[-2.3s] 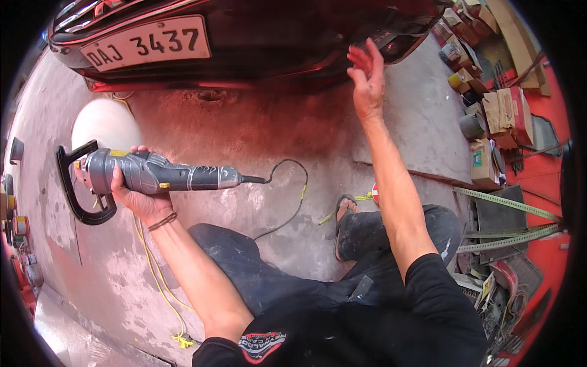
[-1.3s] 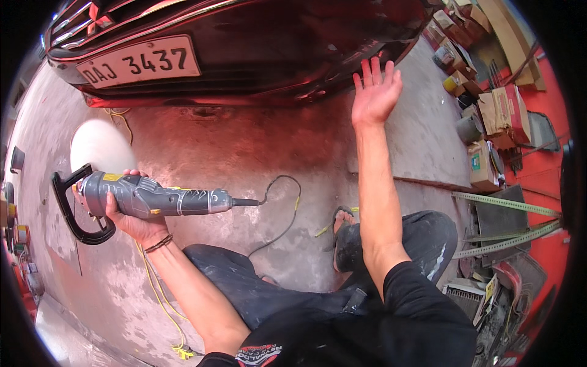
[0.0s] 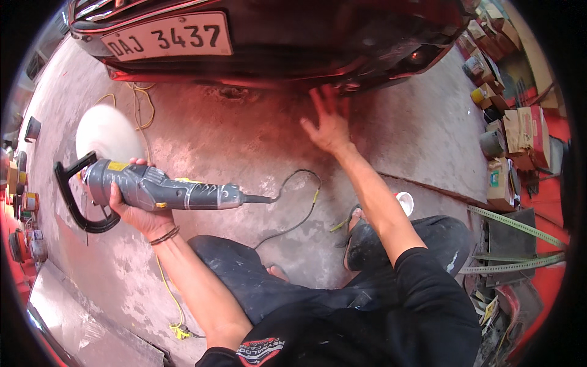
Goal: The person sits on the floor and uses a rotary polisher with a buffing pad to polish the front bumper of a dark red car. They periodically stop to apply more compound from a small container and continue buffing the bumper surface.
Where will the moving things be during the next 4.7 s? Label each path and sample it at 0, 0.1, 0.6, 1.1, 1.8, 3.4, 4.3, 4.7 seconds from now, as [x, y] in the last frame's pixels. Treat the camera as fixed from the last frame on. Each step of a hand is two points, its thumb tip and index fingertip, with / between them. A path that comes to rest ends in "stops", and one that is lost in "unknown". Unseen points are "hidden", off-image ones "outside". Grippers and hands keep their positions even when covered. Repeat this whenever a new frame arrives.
gray rotary polisher with wool pad: [128, 183] [127, 186] [127, 184] [129, 175] [131, 184] [135, 183] [130, 184] [109, 201]
left hand: [112, 186]/[132, 159] [110, 189]/[128, 162] [110, 189]/[127, 161] [115, 178]/[135, 153] [122, 183]/[142, 163] [120, 184]/[141, 160] [115, 188]/[134, 154] [104, 226]/[116, 170]
right hand: [307, 118]/[317, 90] [300, 128]/[305, 99] [344, 107]/[360, 84] [388, 207]/[401, 206] [391, 211]/[396, 207] [323, 46]/[363, 13] [457, 29]/[453, 16] [449, 25]/[450, 15]

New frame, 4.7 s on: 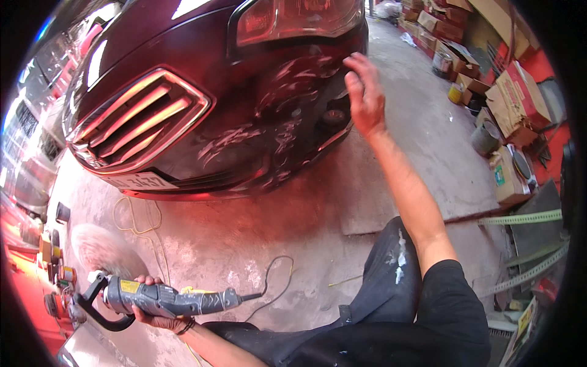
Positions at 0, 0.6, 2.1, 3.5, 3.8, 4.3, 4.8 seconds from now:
gray rotary polisher with wool pad: [136, 295] outside [285, 318] [294, 223] [304, 213] [343, 196] [327, 213]
left hand: [134, 308]/[137, 278] outside/[151, 366] [337, 324]/[291, 302] [322, 226]/[320, 226] [335, 215]/[331, 214] [375, 210]/[368, 208] [358, 226]/[347, 221]
right hand: [346, 77]/[349, 60] [344, 103]/[336, 81] [296, 261]/[288, 229] [339, 255]/[341, 242] [352, 241]/[353, 228] [375, 240]/[377, 232] [354, 256]/[355, 249]

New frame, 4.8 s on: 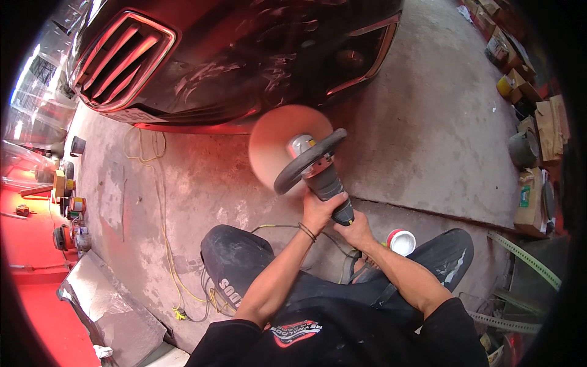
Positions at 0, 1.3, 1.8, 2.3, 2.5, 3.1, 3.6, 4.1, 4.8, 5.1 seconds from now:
gray rotary polisher with wool pad: [316, 170] [385, 143] [328, 157] [322, 151] [306, 161] [264, 150] [284, 154] [300, 150] [350, 132] [297, 155]
left hand: [345, 195]/[336, 186] [405, 177]/[397, 168] [353, 188]/[331, 173] [328, 195]/[304, 167] [309, 204]/[288, 178] [272, 197]/[269, 173] [285, 198]/[268, 165] [304, 199]/[286, 163] [365, 184]/[349, 147] [323, 201]/[303, 171]
right hand: [335, 225]/[340, 218] [386, 209]/[389, 210] [343, 224]/[343, 223] [309, 222]/[289, 215] [286, 227]/[268, 224] [233, 206]/[237, 196] [241, 214]/[245, 202] [262, 216]/[272, 198] [328, 206]/[330, 202] [292, 224]/[295, 210]

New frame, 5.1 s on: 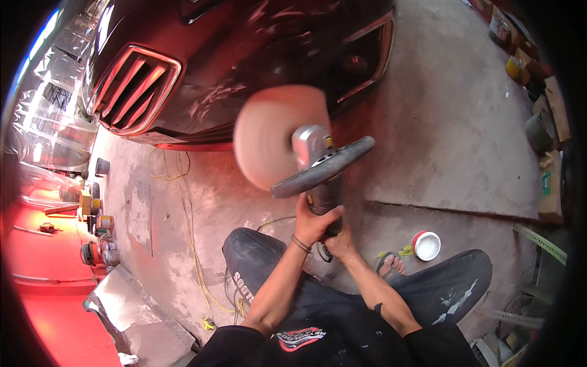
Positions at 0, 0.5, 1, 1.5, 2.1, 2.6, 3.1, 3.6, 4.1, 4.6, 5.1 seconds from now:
gray rotary polisher with wool pad: [315, 165] [293, 177] [313, 162] [334, 118] [297, 166] [335, 108] [273, 129] [235, 166] [312, 133] [269, 148] [326, 142]
left hand: [342, 209]/[322, 181] [312, 220]/[290, 191] [323, 207]/[299, 172] [332, 184]/[303, 141] [327, 201]/[307, 178] [347, 158]/[323, 136] [285, 182]/[260, 158] [262, 183]/[249, 170] [313, 187]/[291, 155] [289, 180]/[282, 157] [321, 189]/[303, 159]
right hand: [315, 233]/[318, 219] [277, 243]/[279, 230] [284, 227]/[291, 205] [292, 197]/[294, 177] [309, 218]/[313, 196] [313, 187]/[315, 168] [280, 187]/[282, 173] [274, 191]/[276, 184] [312, 180]/[318, 169] [303, 181]/[298, 166] [302, 197]/[309, 184]

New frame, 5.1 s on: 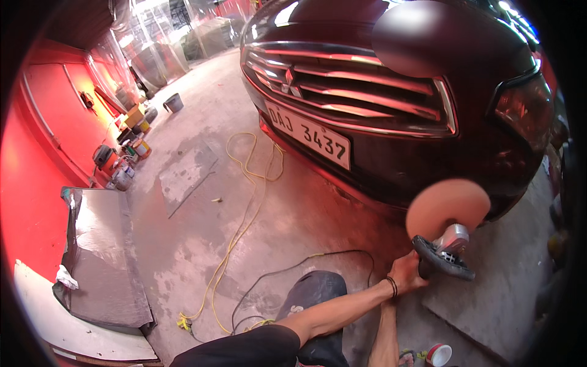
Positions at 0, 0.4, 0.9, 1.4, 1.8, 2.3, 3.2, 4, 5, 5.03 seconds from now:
gray rotary polisher with wool pad: [445, 245] [409, 227] [395, 236] [465, 249] [419, 251] [381, 236] [386, 229] [405, 224] [464, 140] [468, 139]
left hand: [425, 278]/[426, 248] [425, 263]/[416, 241] [424, 264]/[419, 256] [443, 295]/[441, 256] [406, 290]/[398, 262] [385, 275]/[376, 251] [408, 254]/[411, 247] [434, 259]/[430, 247] [488, 205]/[470, 181] [491, 203]/[473, 179]
right hand: [397, 276]/[402, 268] [405, 271]/[414, 262] [419, 293]/[427, 286] [419, 301]/[431, 294] [377, 297]/[382, 293] [358, 287]/[364, 281] [415, 288]/[425, 284] [425, 297]/[437, 290] [445, 252]/[446, 234] [448, 249]/[449, 232]

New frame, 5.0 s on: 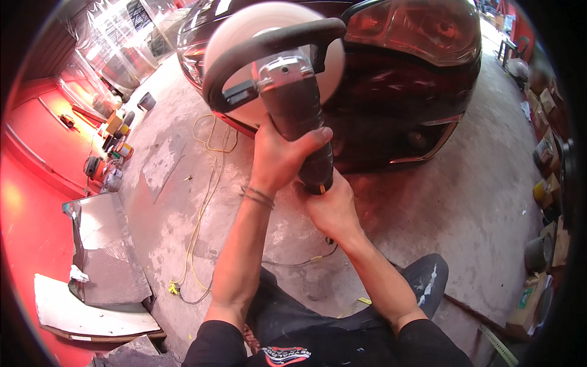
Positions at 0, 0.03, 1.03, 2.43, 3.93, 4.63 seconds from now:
gray rotary polisher with wool pad: [286, 83] [291, 80] [420, 143] [446, 169] [470, 169] [478, 169]
left hand: [325, 133]/[307, 116] [328, 130]/[309, 113] [455, 191]/[440, 178] [451, 219]/[434, 181] [473, 214]/[455, 191] [492, 218]/[481, 200]
right hand: [299, 183]/[310, 169] [301, 181]/[312, 166] [427, 232]/[433, 221] [403, 237]/[407, 232] [439, 237]/[439, 237] [461, 254]/[463, 244]

